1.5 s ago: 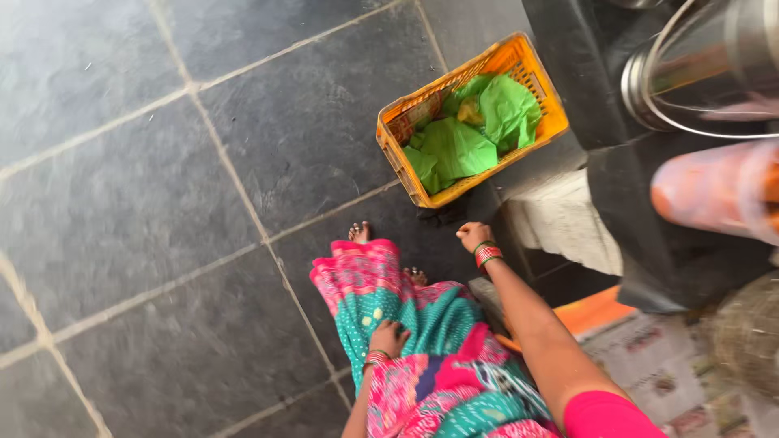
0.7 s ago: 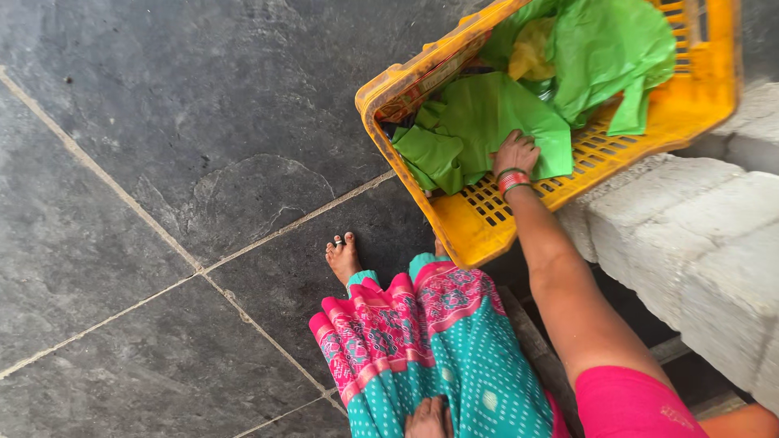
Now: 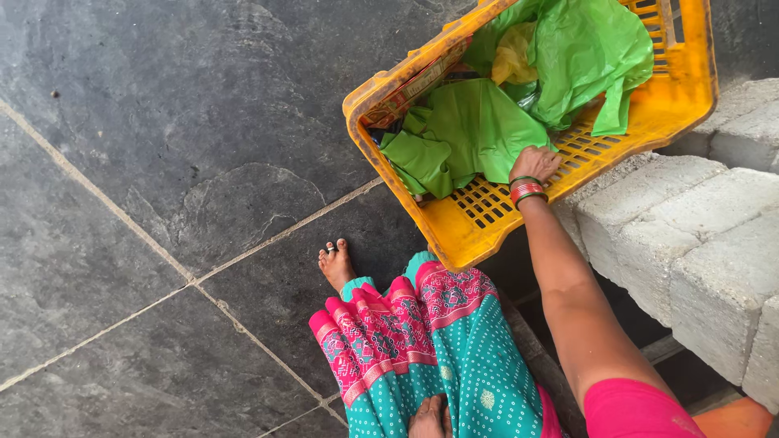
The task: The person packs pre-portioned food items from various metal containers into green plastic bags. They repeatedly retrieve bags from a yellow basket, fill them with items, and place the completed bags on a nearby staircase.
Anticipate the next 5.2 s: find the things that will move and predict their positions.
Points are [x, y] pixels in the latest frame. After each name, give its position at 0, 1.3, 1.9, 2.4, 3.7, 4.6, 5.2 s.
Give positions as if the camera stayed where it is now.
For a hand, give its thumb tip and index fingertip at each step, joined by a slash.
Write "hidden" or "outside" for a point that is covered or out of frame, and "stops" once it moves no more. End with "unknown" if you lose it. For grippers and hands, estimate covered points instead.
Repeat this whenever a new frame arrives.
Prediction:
green plastic bag: [489, 131] [454, 173] [433, 193] [440, 219] outside outside outside
left hand: [450, 403]/[445, 390] [479, 232]/[441, 205] [447, 230]/[429, 235] [410, 222]/[413, 236] outside outside outside
right hand: [535, 151]/[536, 151] [465, 229]/[478, 227] [431, 251]/[429, 230] [462, 210]/[463, 207] [414, 247]/[418, 214] outside [255, 433]/[230, 354]

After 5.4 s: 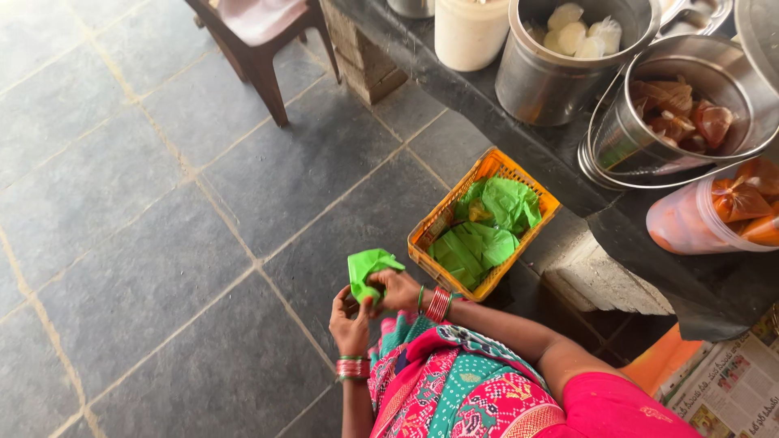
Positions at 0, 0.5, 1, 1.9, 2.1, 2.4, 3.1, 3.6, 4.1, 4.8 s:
green plastic bag: [370, 271] [349, 214] [318, 156] [347, 127] [362, 111] [367, 104] [369, 62] [366, 28] [376, 42] [366, 48]
orange curry packets: hidden hidden hidden hidden hidden [486, 3] [482, 12] [392, 61] [373, 51] hidden
left hand: [365, 300]/[353, 290] [297, 258]/[289, 254] [315, 179]/[299, 159] [300, 146]/[311, 142] [322, 136]/[336, 129] [346, 118]/[352, 116] [349, 49]/[359, 56] [363, 26]/[372, 29] [343, 34]/[349, 30] [344, 48]/[350, 44]
right hand: [371, 315]/[362, 291] [399, 171]/[398, 167] [330, 131]/[334, 123] [391, 107]/[387, 96] [399, 91]/[398, 74] [455, 10]/outside [459, 13]/outside [404, 55]/[396, 57] [415, 42]/[427, 28] [467, 26]/[503, 9]

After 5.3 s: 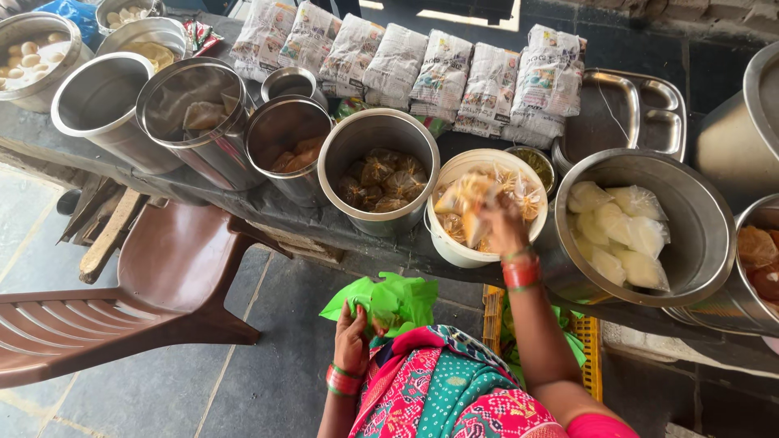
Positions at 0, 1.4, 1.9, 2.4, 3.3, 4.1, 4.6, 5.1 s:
green plastic bag: [383, 303] [382, 316] [404, 311] [375, 304] [385, 314] [394, 312] [399, 306] [392, 317]
orange curry packets: hidden [506, 177] [514, 179] [409, 274] hidden hidden hidden hidden
orange curry packets: hidden hidden hidden hidden [490, 207] [452, 278] [389, 304] hidden
left hand: [361, 309]/[364, 301] [359, 327]/[358, 313] [363, 322]/[363, 307] [364, 304]/[370, 291] [357, 320]/[364, 304] [357, 319]/[364, 298] [353, 322]/[364, 300] [351, 326]/[364, 310]
right hand: [478, 209]/[480, 197] [487, 175]/[502, 164] [526, 168]/[531, 163] [424, 274]/[425, 261] [476, 247]/[485, 188] [460, 282]/[451, 257] [392, 312]/[392, 308] [496, 198]/[499, 178]

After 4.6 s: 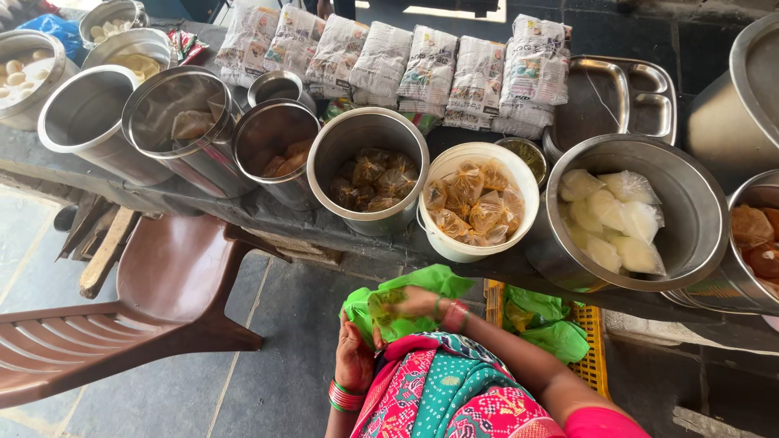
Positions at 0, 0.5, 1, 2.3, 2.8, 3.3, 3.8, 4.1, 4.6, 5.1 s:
green plastic bag: [396, 304] [389, 315] [392, 313] [392, 309] [385, 307] [396, 309] [382, 320] stops
orange curry packets: hidden [498, 178] [483, 177] [450, 182] [456, 267] [399, 311] hidden hidden hidden hidden
orange curry packets: hidden hidden hidden hidden hidden hidden [457, 209] [472, 199] [481, 191] [477, 205]
left hand: [351, 323]/[361, 300] [348, 327]/[361, 310] [345, 328]/[359, 312] [350, 325]/[361, 307] [351, 328]/[365, 303] [349, 341]/[353, 314] [338, 340]/[361, 316] [332, 345]/[356, 320] [332, 339]/[358, 313] [336, 338]/[358, 313]
right hand: [391, 311]/[391, 306] [487, 190]/[490, 170] [461, 193]/[474, 169] [450, 182]/[456, 168] [489, 248]/[463, 245] [404, 306]/[394, 302] [463, 221]/[445, 209] [479, 199]/[477, 188] [465, 188]/[473, 175] [494, 193]/[490, 183]

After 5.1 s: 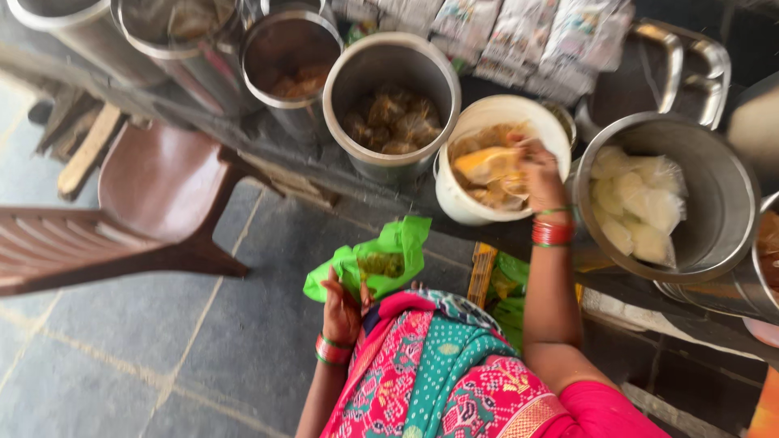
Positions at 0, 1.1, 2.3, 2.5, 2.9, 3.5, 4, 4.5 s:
green plastic bag: [374, 264] [363, 259] [359, 256] [371, 258] [371, 264] stops
orange curry packets: hidden [501, 153] [391, 257] [370, 262] hidden hidden hidden hidden
orange curry packets: hidden hidden hidden hidden hidden [497, 140] [497, 147] [504, 157]
left hand: [321, 280]/[347, 259] [292, 286]/[325, 259] [290, 292]/[337, 252] [283, 296]/[330, 255] [283, 297]/[327, 259] [288, 297]/[331, 264] stops
right hand: [511, 156]/[508, 146] [472, 181]/[489, 156] [398, 259]/[393, 247] [371, 272]/[361, 251] [453, 192]/[454, 179] [489, 170]/[479, 142] [492, 178]/[486, 138] [491, 181]/[490, 163]

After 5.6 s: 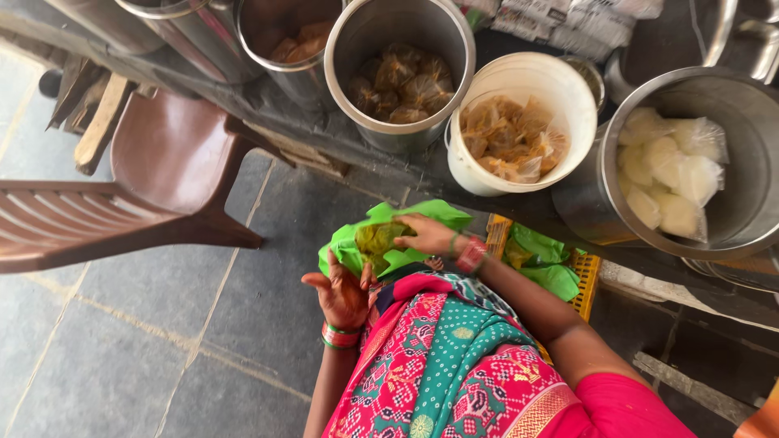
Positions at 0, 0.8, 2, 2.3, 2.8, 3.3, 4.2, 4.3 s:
green plastic bag: [383, 238] [387, 241] [379, 244] [384, 245] [393, 245] [398, 240] [425, 271] [426, 285]
orange curry packets: hidden [494, 118] [412, 237] [388, 243] hidden hidden hidden hidden
orange curry packets: hidden hidden hidden hidden [541, 151] [485, 186] hidden hidden
left hand: [303, 278]/[344, 241] [310, 277]/[350, 241] [314, 278]/[357, 234] [311, 281]/[348, 246] [316, 277]/[360, 238] [322, 277]/[363, 236] [360, 309]/[384, 277] [372, 319]/[391, 286]
right hand: [398, 242]/[390, 223] [483, 140]/[473, 112] [423, 247]/[402, 225] [398, 258]/[391, 219] [532, 167]/[536, 155] [496, 192]/[501, 183] [471, 264]/[474, 245] [469, 282]/[473, 263]

